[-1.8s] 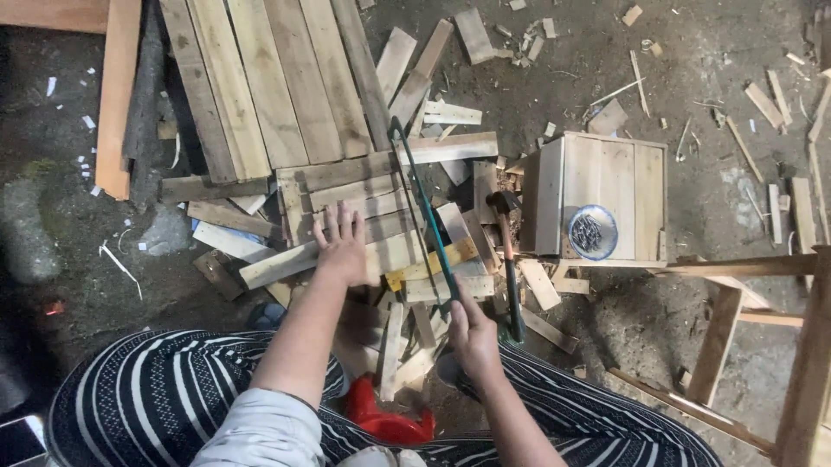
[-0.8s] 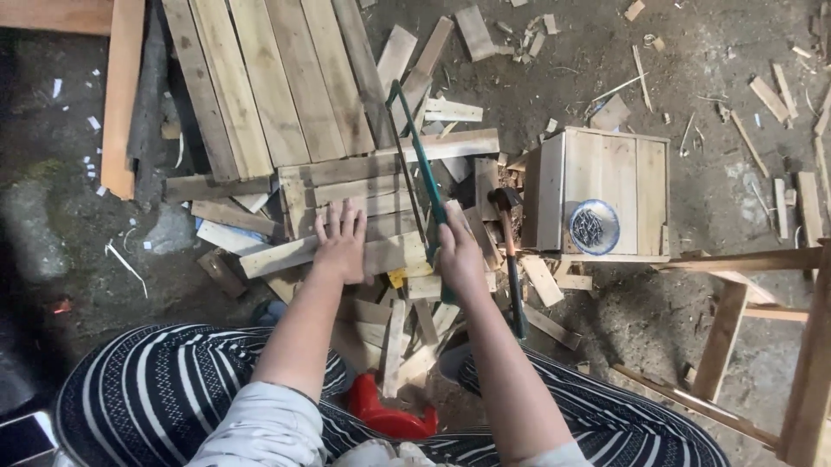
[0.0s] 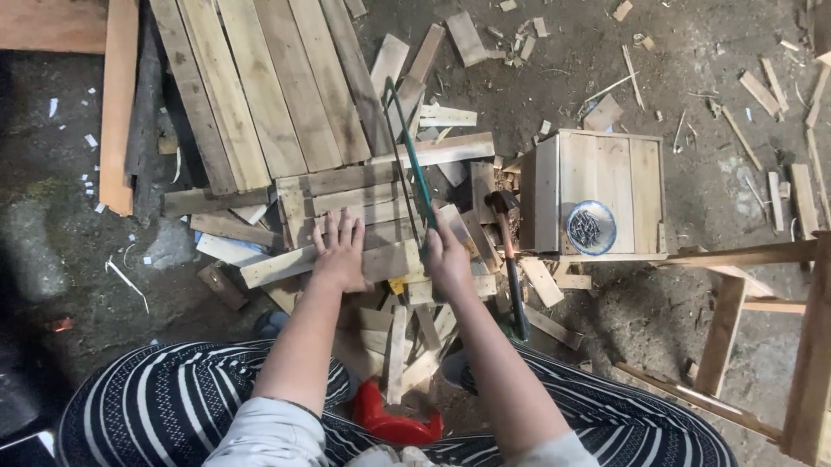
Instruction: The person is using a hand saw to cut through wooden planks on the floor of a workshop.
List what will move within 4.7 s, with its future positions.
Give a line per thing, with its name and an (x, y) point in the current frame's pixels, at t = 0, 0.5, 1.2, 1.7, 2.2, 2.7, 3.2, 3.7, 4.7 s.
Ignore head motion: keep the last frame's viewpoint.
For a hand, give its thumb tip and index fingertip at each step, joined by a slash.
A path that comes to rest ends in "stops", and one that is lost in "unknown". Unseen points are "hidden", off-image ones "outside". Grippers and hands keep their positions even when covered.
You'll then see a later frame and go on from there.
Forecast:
green hacksaw: (418, 175) (425, 190) (430, 195) (433, 212) (417, 170) (435, 229) (427, 192) (433, 212) (437, 213)
left hand: (368, 291)/(357, 222) (366, 290)/(356, 223) (366, 288)/(356, 222) (365, 288)/(356, 222) (365, 288)/(356, 221) (366, 290)/(357, 222) (368, 290)/(359, 222) (372, 289)/(358, 223) (359, 262)/(363, 231)
right hand: (426, 236)/(428, 212) (440, 252)/(441, 230) (454, 263)/(454, 236) (457, 293)/(454, 263) (429, 231)/(430, 206) (464, 315)/(463, 286) (452, 278)/(450, 251) (464, 302)/(462, 275) (452, 307)/(462, 275)

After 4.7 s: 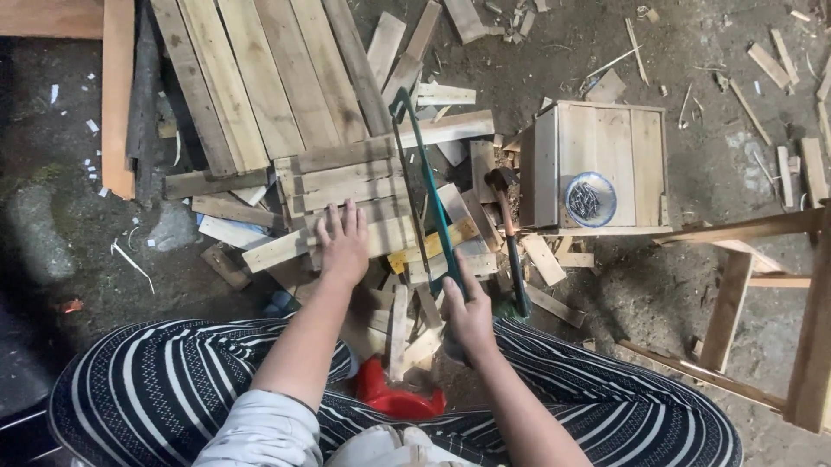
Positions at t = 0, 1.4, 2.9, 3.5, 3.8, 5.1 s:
green hacksaw: (430, 188) (411, 182) (409, 202) (406, 197) (398, 162) (402, 157)
right hand: (446, 282)/(456, 250) (430, 278)/(439, 250) (423, 288)/(435, 251) (416, 282)/(427, 245) (411, 248)/(418, 210) (421, 239)/(429, 206)

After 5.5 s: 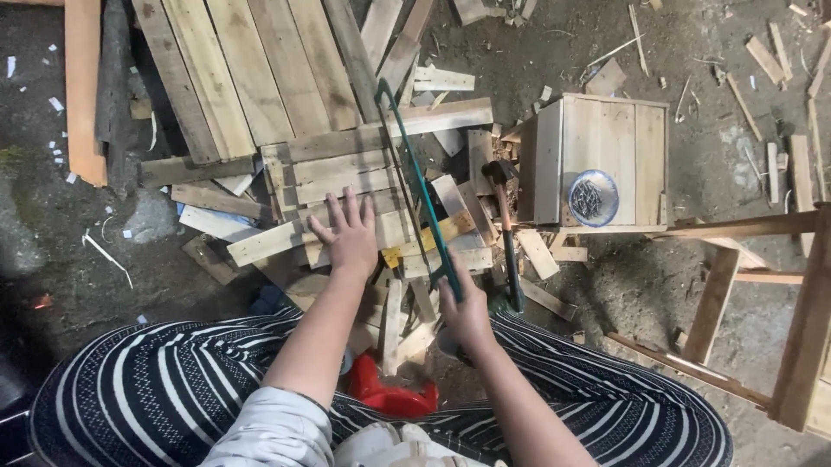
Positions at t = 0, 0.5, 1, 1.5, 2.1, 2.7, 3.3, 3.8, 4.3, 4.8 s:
green hacksaw: (421, 184) (417, 185) (414, 197) (402, 149) (409, 155) (419, 167) (419, 186) (427, 178) (417, 175) (419, 172)
left hand: (358, 233)/(367, 202) (358, 236)/(366, 200) (354, 239)/(365, 199) (356, 235)/(366, 199) (363, 240)/(369, 201) (364, 241)/(373, 209) (362, 254)/(377, 221) (361, 253)/(375, 217) (361, 246)/(373, 212) (362, 247)/(373, 211)
right hand: (440, 279)/(449, 240) (435, 280)/(445, 248) (435, 291)/(441, 259) (426, 245)/(432, 208) (426, 241)/(431, 202) (424, 249)/(430, 203) (425, 271)/(437, 228) (442, 262)/(451, 220) (432, 272)/(443, 236) (436, 275)/(445, 247)

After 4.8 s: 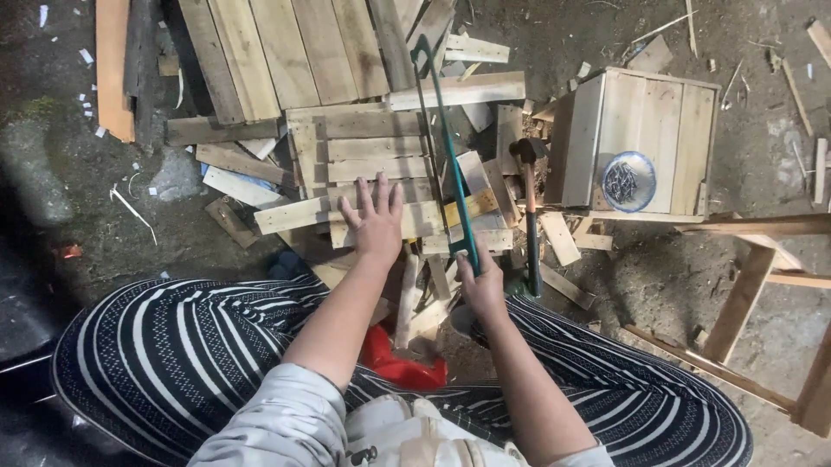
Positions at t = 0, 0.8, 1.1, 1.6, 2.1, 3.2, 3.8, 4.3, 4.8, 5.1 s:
green hacksaw: (448, 149) (455, 182) (451, 179) (452, 192) (450, 188) (432, 167) (439, 150) (458, 132) (444, 164) (438, 174)
right hand: (458, 257)/(469, 229) (451, 295)/(466, 267) (454, 286)/(467, 261) (453, 299)/(466, 272) (451, 296)/(466, 269) (444, 274)/(455, 244) (445, 256)/(456, 235) (457, 242)/(465, 228) (455, 279)/(464, 260) (448, 285)/(460, 255)

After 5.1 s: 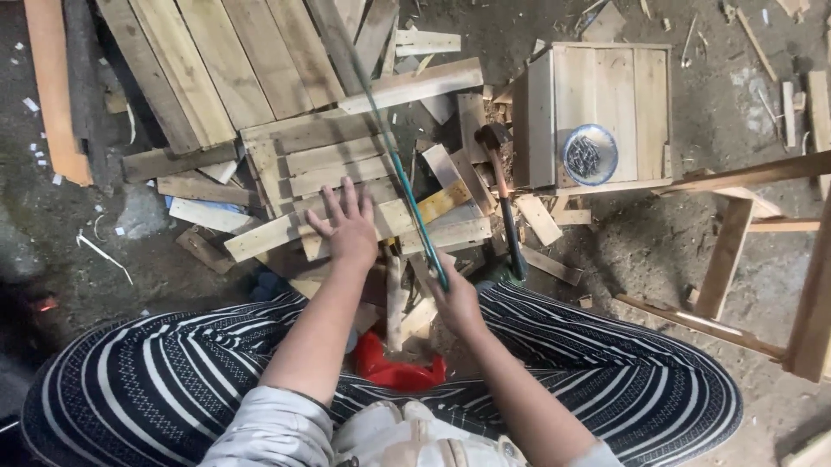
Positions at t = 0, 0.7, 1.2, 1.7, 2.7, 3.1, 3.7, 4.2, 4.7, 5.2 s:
green hacksaw: (399, 174) (409, 190) (401, 151) (400, 132) (418, 184) (399, 136) (403, 139) (408, 143) (424, 188) (424, 189)
right hand: (424, 283)/(432, 252) (426, 292)/(437, 260) (416, 260)/(426, 232) (420, 237)/(427, 218) (434, 286)/(443, 262) (419, 234)/(424, 212) (424, 237)/(427, 224) (429, 242)/(432, 233) (443, 285)/(449, 262) (437, 294)/(447, 266)

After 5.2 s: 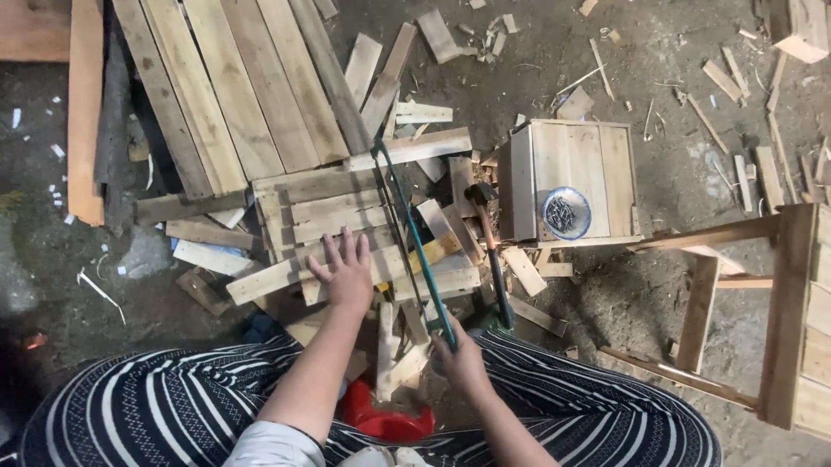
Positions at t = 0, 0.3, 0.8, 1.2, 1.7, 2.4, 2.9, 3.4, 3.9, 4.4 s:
green hacksaw: (414, 237) (393, 189) (397, 211) (411, 239) (403, 212) (404, 196) (404, 231) (406, 226) (402, 218) (392, 198)
right hand: (425, 338)/(435, 310) (414, 278)/(418, 259) (415, 302)/(421, 283) (423, 333)/(433, 305) (420, 309)/(429, 288) (415, 269)/(421, 248) (424, 325)/(430, 303) (436, 331)/(435, 302) (423, 322)/(427, 296) (413, 289)/(418, 263)

